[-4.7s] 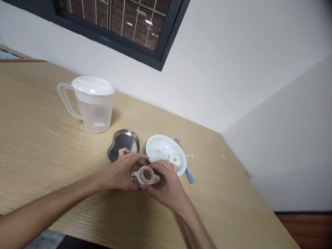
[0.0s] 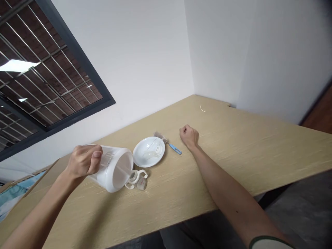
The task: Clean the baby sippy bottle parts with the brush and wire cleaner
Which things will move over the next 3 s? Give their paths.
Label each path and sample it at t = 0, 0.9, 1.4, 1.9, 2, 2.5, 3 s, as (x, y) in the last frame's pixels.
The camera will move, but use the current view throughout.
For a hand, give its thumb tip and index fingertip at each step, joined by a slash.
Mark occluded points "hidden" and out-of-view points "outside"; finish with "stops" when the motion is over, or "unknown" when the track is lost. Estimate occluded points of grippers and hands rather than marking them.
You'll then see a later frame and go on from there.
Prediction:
translucent plastic pitcher with white lid: (111, 168) (91, 180) (95, 170) (100, 160) (101, 157) (100, 164) (103, 162)
left hand: (98, 151)/(97, 161) (57, 165)/(67, 177) unknown
right hand: (183, 129)/(182, 131) (182, 127)/(184, 131) (181, 127)/(185, 124) (175, 129)/(178, 126) (170, 131)/(172, 128) (152, 146)/(152, 146) (173, 129)/(173, 131)

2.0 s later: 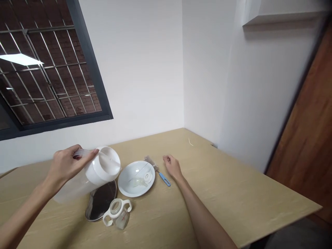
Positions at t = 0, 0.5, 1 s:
translucent plastic pitcher with white lid: (88, 176) (85, 184) (89, 182)
left hand: (95, 152)/(77, 163) (90, 158)/(72, 171) (101, 158)/(84, 165)
right hand: (163, 158)/(164, 155) (143, 172)/(143, 171) (167, 156)/(165, 159)

